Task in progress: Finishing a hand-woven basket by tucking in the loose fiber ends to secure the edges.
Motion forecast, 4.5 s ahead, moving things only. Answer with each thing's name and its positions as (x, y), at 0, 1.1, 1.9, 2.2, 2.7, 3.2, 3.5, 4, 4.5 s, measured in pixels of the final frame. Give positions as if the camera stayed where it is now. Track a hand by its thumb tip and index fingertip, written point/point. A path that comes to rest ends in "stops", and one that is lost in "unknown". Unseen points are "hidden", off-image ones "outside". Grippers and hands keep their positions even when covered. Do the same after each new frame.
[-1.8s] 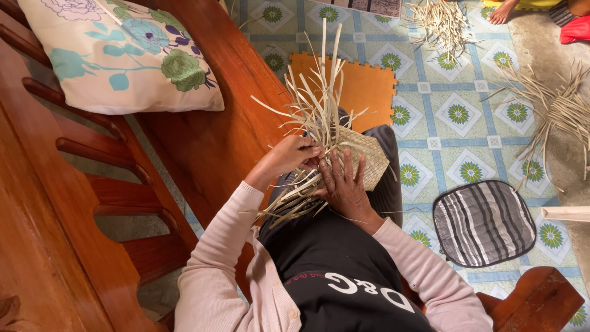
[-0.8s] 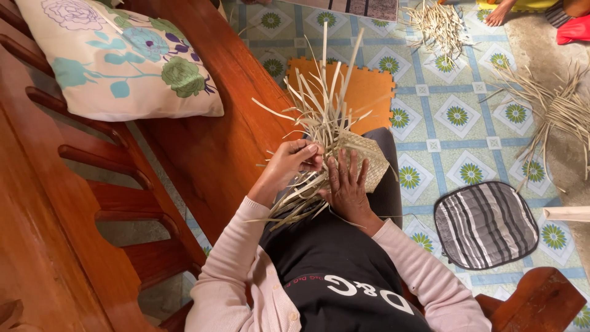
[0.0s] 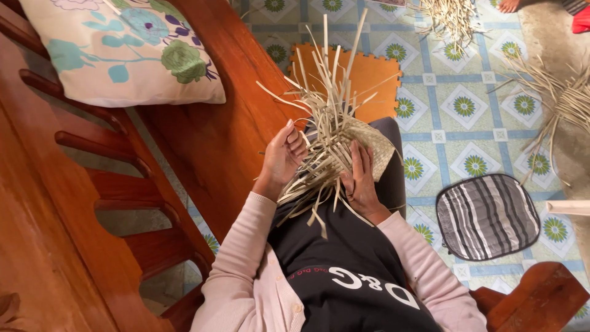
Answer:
left hand: (289, 121)/(288, 142) (351, 137)/(340, 137) (341, 143)/(340, 152) (344, 149)/(343, 153) (327, 143)/(330, 142) (330, 144)/(333, 143) (334, 140)/(333, 150) (331, 149)/(334, 159) (334, 147)/(333, 147)
right hand: (340, 171)/(353, 143) (340, 168)/(345, 145) (332, 172)/(380, 141) (331, 173)/(386, 140) (328, 169)/(385, 137) (329, 165)/(386, 137) stops

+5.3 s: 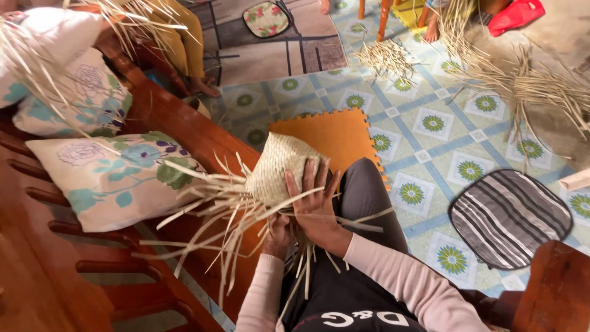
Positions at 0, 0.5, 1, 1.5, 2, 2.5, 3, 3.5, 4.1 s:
woven straw basket with loose fiber ends: (281, 175) (283, 174) (305, 169) (309, 170) (311, 170) (315, 168) (319, 197) (318, 196) (329, 198)
left hand: (295, 214)/(291, 189) (295, 216)/(297, 196) (299, 172)/(304, 187) (302, 178)/(313, 187) (297, 181)/(312, 182) (303, 161)/(301, 169) (323, 194)/(322, 193) (290, 189)/(290, 190) (306, 189)/(305, 197)
right hand: (290, 188)/(284, 171) (304, 189)/(288, 170) (296, 200)/(334, 149) (298, 197)/(337, 153) (298, 201)/(339, 155) (320, 189)/(340, 153) (316, 210)/(322, 180) (315, 213)/(329, 178) (347, 187)/(348, 181)

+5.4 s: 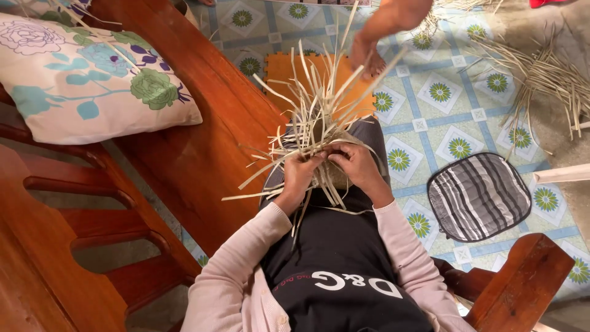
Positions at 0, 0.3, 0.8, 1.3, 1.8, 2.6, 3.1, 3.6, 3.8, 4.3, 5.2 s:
left hand: (332, 148)/(326, 155) (320, 162)/(320, 161) (319, 154)/(317, 141) (318, 145)/(316, 157) (306, 160)/(297, 160) (308, 158)/(307, 155) (309, 160)/(305, 167) (314, 162)/(307, 167) (312, 161)/(304, 166) (313, 162)/(307, 166) (312, 159)/(312, 158)
right hand: (327, 155)/(324, 148) (325, 157)/(319, 149) (344, 164)/(347, 145) (317, 170)/(316, 150) (317, 170)/(314, 152) (320, 155)/(314, 144) (328, 158)/(324, 151) (350, 133)/(357, 132) (426, 115)/(428, 120) (347, 172)/(339, 161) (314, 161)/(310, 157)

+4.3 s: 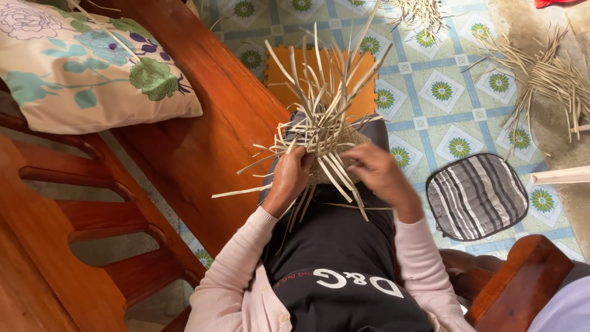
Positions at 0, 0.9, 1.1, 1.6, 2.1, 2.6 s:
left hand: (314, 157)/(308, 161) (314, 155)/(314, 154) (316, 154)/(314, 158) (317, 153)/(316, 151) stops
right hand: (349, 168)/(342, 156) (316, 156)/(312, 152) (324, 166)/(315, 162) (318, 150)/(323, 150) (327, 143)/(327, 138) (330, 156)/(325, 153)

